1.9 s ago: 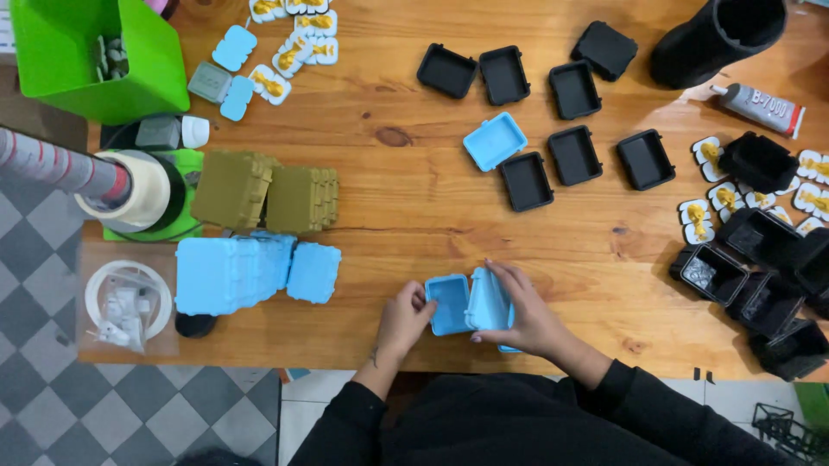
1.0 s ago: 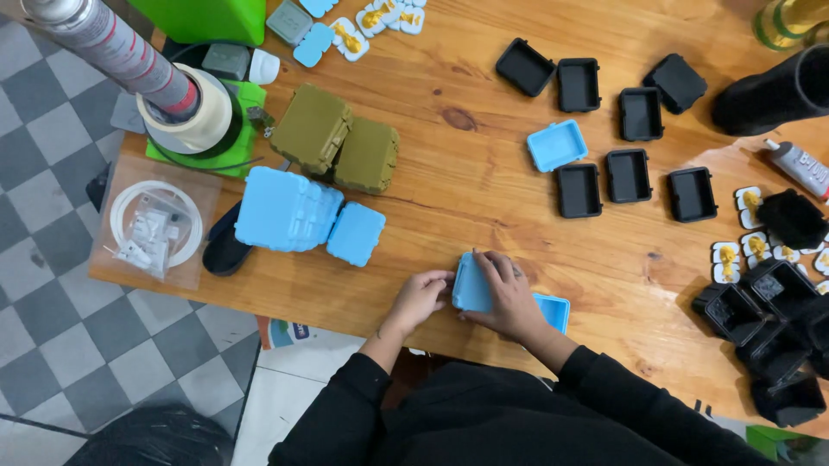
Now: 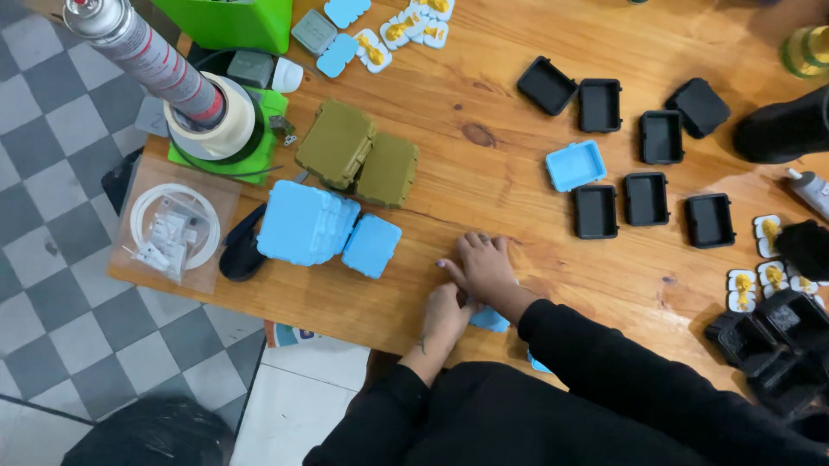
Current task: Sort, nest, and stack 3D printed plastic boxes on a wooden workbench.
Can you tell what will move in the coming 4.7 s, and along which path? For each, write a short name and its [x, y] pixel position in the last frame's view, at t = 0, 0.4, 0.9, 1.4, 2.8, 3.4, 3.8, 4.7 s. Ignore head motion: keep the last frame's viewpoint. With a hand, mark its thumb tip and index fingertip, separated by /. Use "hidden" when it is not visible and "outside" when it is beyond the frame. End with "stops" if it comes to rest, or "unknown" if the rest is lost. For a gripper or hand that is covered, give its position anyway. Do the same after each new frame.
light blue box base: [488, 318] [490, 321] [461, 308] [375, 265] [378, 252] stops
light blue box lid: [487, 308] [488, 313] [461, 295] [379, 257] [375, 249] stops
light blue box base: [538, 361] [538, 361] [538, 361] [538, 361] [499, 305] [498, 290] [498, 290] [478, 299]
light blue box lid: [575, 166] [575, 166] [575, 166] [575, 166] [595, 171] [550, 309] [528, 297] [482, 292]
left hand: [480, 307]/[467, 303] [478, 308]/[470, 303] [447, 301]/[433, 304] [323, 329]/[328, 320] [480, 303]/[468, 298] [542, 323]/[541, 320] [515, 325]/[522, 318] [483, 308]/[469, 280]
right hand: [442, 263]/[461, 253] [442, 265]/[460, 267] [474, 312]/[488, 287] [396, 269]/[392, 266] [589, 205]/[597, 188] [559, 299]/[563, 260] [530, 334]/[544, 261] [481, 331]/[469, 269]

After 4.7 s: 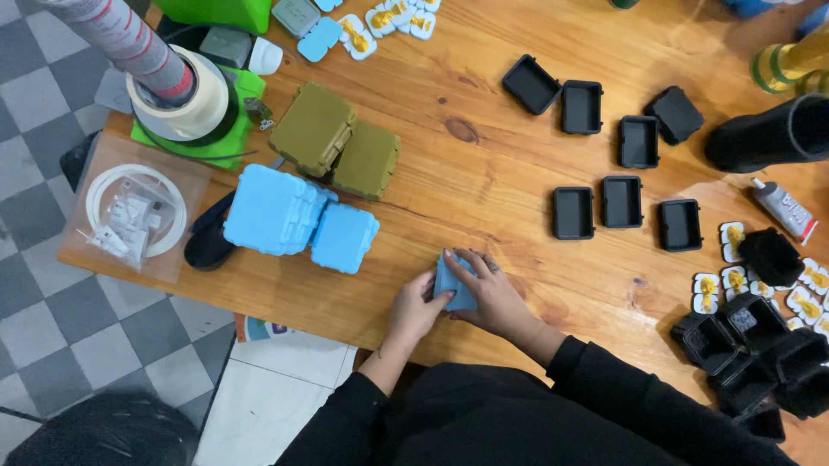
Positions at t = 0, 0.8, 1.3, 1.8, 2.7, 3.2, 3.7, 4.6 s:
light blue box base: [452, 287] [459, 304] [461, 294] [444, 304] [358, 236] stops
light blue box lid: [456, 281] [452, 289] [460, 284] [445, 297] [361, 236] stops
black box base: [753, 322] [753, 322] [753, 322] [753, 322] [753, 322] [753, 322] [753, 322] [658, 324]
black box base: [705, 342] [705, 342] [705, 342] [705, 342] [705, 342] [705, 342] [705, 342] [642, 381]
left hand: [457, 296]/[443, 269] [456, 300]/[442, 276] [452, 299]/[443, 274] [436, 327]/[435, 270] unknown
right hand: [454, 318]/[442, 257] [419, 247]/[433, 237] [482, 247]/[487, 237] [453, 328]/[465, 278] [396, 244]/[415, 243] [575, 402]/[562, 402] [785, 418]/[810, 413] [699, 380]/[691, 366]

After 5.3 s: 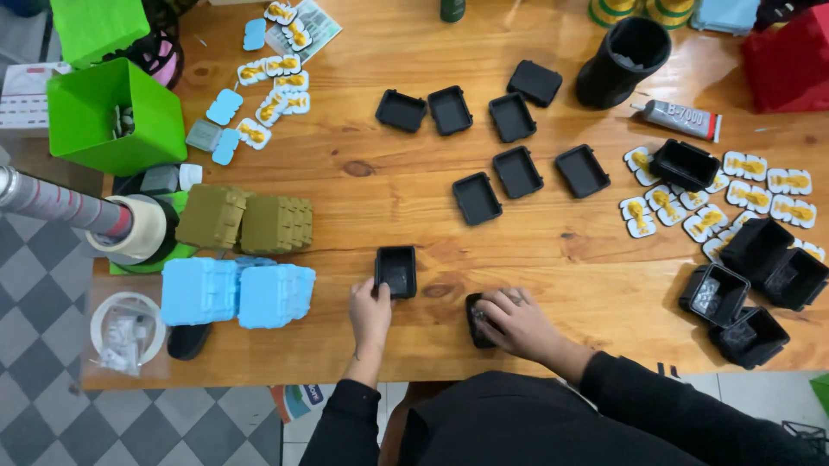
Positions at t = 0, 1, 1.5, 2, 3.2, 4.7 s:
black box base: [483, 320] [386, 318] [384, 300] [395, 309] stops
black box base: [755, 249] [755, 249] [755, 249] [718, 239] [490, 256] [442, 260]
black box base: [714, 293] [714, 293] [714, 293] [702, 303] [484, 312] hidden
black box base: [793, 278] [793, 278] [793, 278] [793, 278] [793, 278] [812, 298]
black box base: [749, 337] [749, 337] [749, 337] [749, 337] [749, 337] [795, 360]
left hand: [384, 285]/[379, 279] [382, 295]/[392, 282] [441, 303]/[447, 264] [475, 337]/[462, 297] [341, 376]/[328, 352] [458, 336]/[461, 323]
right hand: [477, 324]/[475, 305] [501, 318]/[506, 314] [767, 306]/[796, 280] [759, 284]/[752, 265] [486, 289]/[488, 283] outside

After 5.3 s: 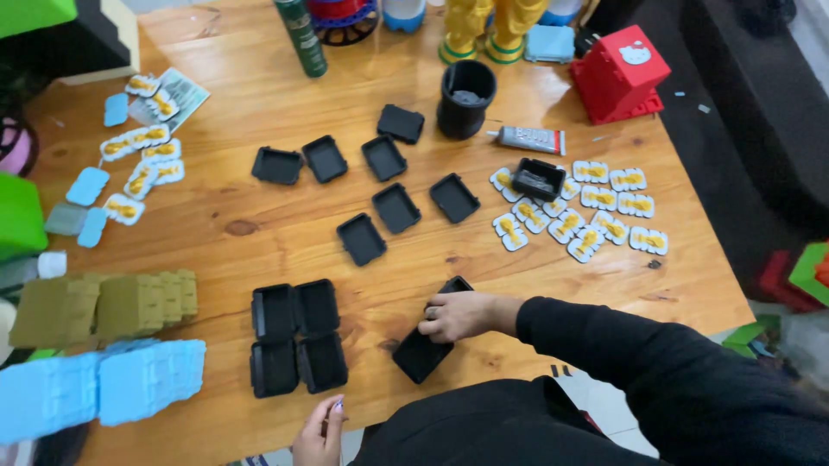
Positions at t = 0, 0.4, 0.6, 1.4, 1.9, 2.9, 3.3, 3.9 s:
black box base: [455, 296] [415, 284] [416, 291] [372, 284] stops
black box base: [421, 353] [388, 335] stops
black box base: [538, 180] [538, 180] [538, 180] [538, 180] [553, 166] [468, 288] [468, 288] [463, 309]
black box lid: [455, 198] [455, 198] [455, 198] [455, 198] [455, 198] [440, 203] [471, 322] [465, 303]
left hand: [338, 412]/[338, 401] [266, 430]/[276, 425] [249, 421]/[258, 414] [304, 398]/[306, 386] [343, 419]/[334, 405] [446, 307]/[435, 295] [473, 325]/[465, 321] [437, 324]/[432, 311]
right hand: [443, 331]/[442, 329] [408, 316]/[416, 287] [405, 328]/[408, 310] [493, 228]/[509, 203] [555, 186]/[554, 182] [456, 225]/[461, 224] [503, 353]/[474, 279] [485, 333]/[440, 285]

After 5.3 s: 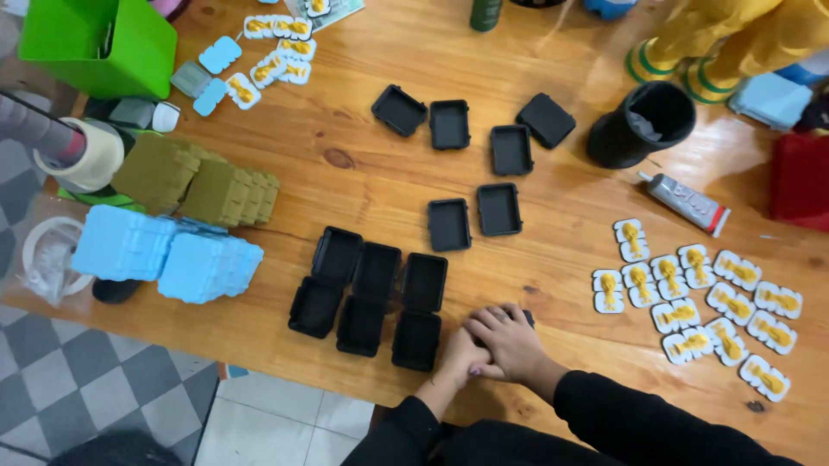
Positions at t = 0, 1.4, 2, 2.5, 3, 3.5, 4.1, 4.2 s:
black box base: [416, 340] [416, 340] [416, 340] [416, 340] [416, 340] [426, 357] [435, 368] [439, 378]
black box base: [499, 337] [271, 207] [284, 222] stops
black box lid: [501, 330] [268, 199] [282, 219] stops
black box lid: [448, 224] [448, 224] [453, 206] [380, 269] [441, 344] [431, 350] [440, 362] [444, 372]
left hand: [487, 345]/[484, 331] [235, 372]/[242, 389] [296, 290]/[301, 297] [358, 289]/[367, 268] [422, 352]/[424, 331] [400, 365]/[403, 337] [419, 375]/[419, 346] [431, 386]/[427, 358]
right hand: [461, 374]/[467, 324] [279, 238]/[298, 172] [425, 224]/[446, 227] [391, 280]/[386, 283] [423, 382]/[429, 306] [423, 390]/[423, 321] [432, 398]/[423, 341] [437, 411]/[428, 353]

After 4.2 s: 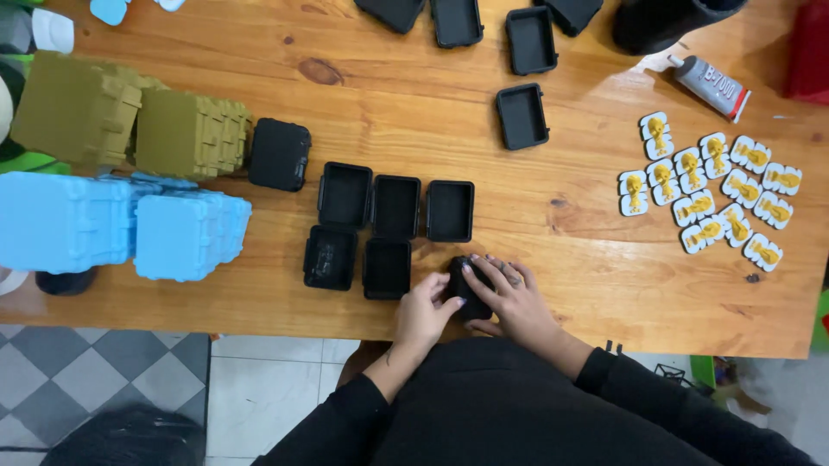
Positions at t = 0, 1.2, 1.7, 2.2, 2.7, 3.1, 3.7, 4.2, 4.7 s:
black box base: [469, 294] [473, 314] [507, 302] [573, 288] [642, 411] [631, 417] [447, 277] [295, 129] [286, 112]
black box lid: [471, 287] [473, 294] [489, 274] [544, 258] [635, 374] [631, 389] [440, 255] [298, 120] [284, 106]
left hand: [460, 302]/[451, 276] [438, 319]/[431, 298] [511, 316]/[475, 261] [550, 297]/[527, 233] [594, 282]/[590, 309] [598, 291]/[581, 329] [429, 254]/[421, 226] [257, 221]/[272, 200] [273, 228]/[297, 220]
right hand: [468, 325]/[460, 269] [476, 327]/[469, 266] [572, 285]/[520, 212] [608, 209]/[532, 221] [685, 238]/[514, 240] [645, 280]/[522, 283] [442, 242]/[441, 217] [316, 122]/[328, 107] [414, 79]/[439, 56]

